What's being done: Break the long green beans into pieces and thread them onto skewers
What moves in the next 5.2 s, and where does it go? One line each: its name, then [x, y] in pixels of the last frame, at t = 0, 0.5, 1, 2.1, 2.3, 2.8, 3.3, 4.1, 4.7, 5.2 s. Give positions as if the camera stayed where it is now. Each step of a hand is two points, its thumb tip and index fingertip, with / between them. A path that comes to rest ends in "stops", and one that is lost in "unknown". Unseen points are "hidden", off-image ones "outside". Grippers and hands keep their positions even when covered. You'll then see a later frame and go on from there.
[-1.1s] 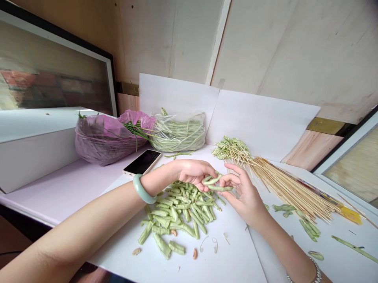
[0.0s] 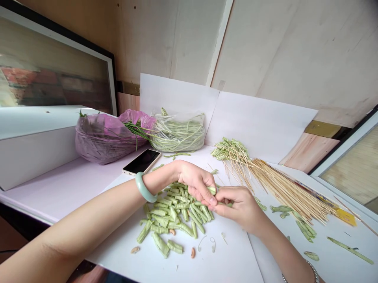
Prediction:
long green bean: [224, 202] [245, 219] [229, 187] [218, 191] [222, 191] [227, 196] [225, 196] [242, 183] [229, 195] [230, 199]
handful of green bean pieces: [211, 190] [208, 197] [207, 171] [211, 178] [214, 180] [217, 183] [210, 177] [212, 174] [212, 186] [214, 185]
left hand: [221, 209]/[204, 209] [214, 215]/[207, 210] [221, 160]/[215, 176] [223, 196]/[208, 193] [224, 201]/[206, 193] [223, 198]/[207, 197] [220, 173]/[216, 186] [221, 181]/[220, 187] [225, 189]/[222, 197] [225, 208]/[211, 198]
right hand: [211, 204]/[219, 212] [229, 203]/[238, 213] [233, 181]/[220, 187] [216, 189]/[219, 199] [224, 190]/[229, 206] [233, 190]/[240, 210] [254, 167]/[247, 182] [243, 186]/[247, 187] [224, 195]/[227, 198] [220, 201]/[237, 210]

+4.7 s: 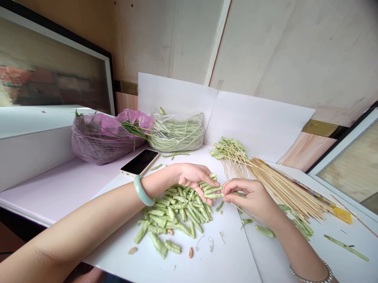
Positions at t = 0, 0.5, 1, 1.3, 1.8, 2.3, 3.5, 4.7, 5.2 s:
long green bean: [227, 195] [227, 199] [250, 227] [238, 200] [222, 193] [223, 193] [242, 204] [217, 191] [222, 191]
handful of green bean pieces: [210, 186] [212, 185] [226, 210] [205, 172] [205, 184] [208, 185] [220, 173] [209, 182] [211, 180]
left hand: [223, 188]/[220, 197] [223, 208]/[209, 198] [224, 237]/[224, 229] [218, 176]/[214, 182] [218, 190]/[215, 192] [223, 196]/[218, 197] [244, 185]/[221, 186] [228, 187]/[215, 186] [231, 198]/[215, 191]
right hand: [222, 195]/[225, 198] [218, 201]/[235, 210] [237, 198]/[245, 214] [228, 182]/[218, 175] [218, 194]/[220, 191] [217, 192]/[225, 194] [231, 180]/[234, 192] [216, 190]/[226, 186] [216, 189]/[228, 188]

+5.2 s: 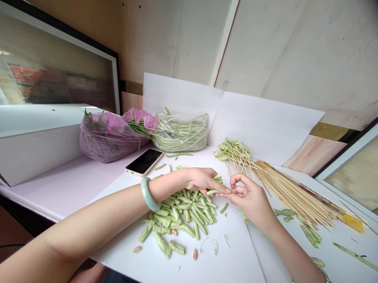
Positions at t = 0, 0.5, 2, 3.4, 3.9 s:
long green bean: [227, 193] [226, 190] [226, 188] [239, 182] [230, 183]
left hand: [238, 200]/[220, 193] [240, 198]/[220, 195] [230, 176]/[222, 180] [234, 192]/[231, 191] [222, 174]/[222, 177]
right hand: [221, 190]/[233, 190] [224, 189]/[226, 197] [225, 185]/[227, 178] [242, 178]/[234, 185] [228, 183]/[226, 177]

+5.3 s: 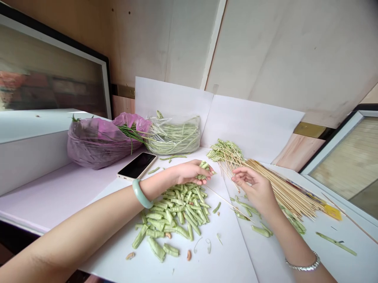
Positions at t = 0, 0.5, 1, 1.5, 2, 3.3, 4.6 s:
bamboo skewer: [229, 204] [228, 201] [228, 200] [241, 196] [252, 179] [246, 187] [245, 186]
short green bean piece: hidden hidden hidden hidden [190, 176] [206, 168] [208, 173]
left hand: [213, 178]/[213, 175] [194, 173]/[193, 171] [200, 172]/[200, 167] [190, 170]/[192, 171] [188, 177]/[192, 176] [210, 170]/[206, 166] [212, 176]/[208, 170]
right hand: [230, 178]/[231, 175] [217, 192]/[218, 192] [224, 196]/[220, 199] [234, 186]/[230, 180] [245, 172]/[242, 170] [228, 178]/[225, 177] [227, 178]/[225, 179]

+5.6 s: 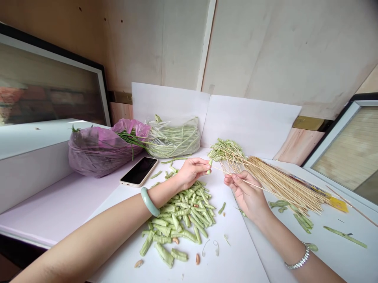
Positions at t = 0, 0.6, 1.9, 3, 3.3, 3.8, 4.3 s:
bamboo skewer: [245, 181] [244, 181] [246, 187] [244, 188] [244, 186] [241, 176] [237, 177]
short green bean piece: [210, 166] [210, 166] [210, 166] [218, 174] [218, 173] [226, 170] [223, 173]
short green bean piece: hidden hidden hidden hidden hidden [193, 177] [198, 161]
left hand: [212, 167]/[209, 165] [214, 167]/[211, 165] [212, 166]/[211, 167] [220, 172]/[218, 172] [219, 172]/[219, 170] [190, 179]/[193, 174] [201, 159]/[199, 160]

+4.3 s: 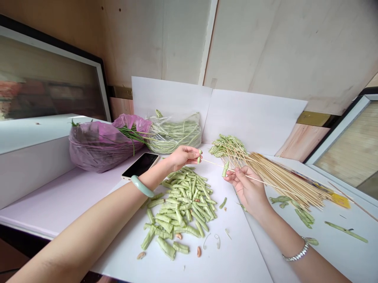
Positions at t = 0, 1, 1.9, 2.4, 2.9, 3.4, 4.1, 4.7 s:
short green bean piece: [226, 169] [226, 170] [229, 167] [223, 171] [232, 165] [232, 165] [227, 167] [227, 169]
short green bean piece: [200, 156] [202, 159] [206, 155] [217, 167] [229, 162] [228, 163] [223, 166] [223, 167]
short green bean piece: hidden hidden hidden hidden hidden [193, 176] [202, 157] [201, 158]
left hand: [203, 155]/[201, 156] [203, 160]/[202, 157] [208, 155]/[208, 156] [219, 169]/[219, 169] [211, 166]/[214, 161] [190, 178]/[195, 175] [204, 158]/[203, 156] [204, 159]/[202, 157]

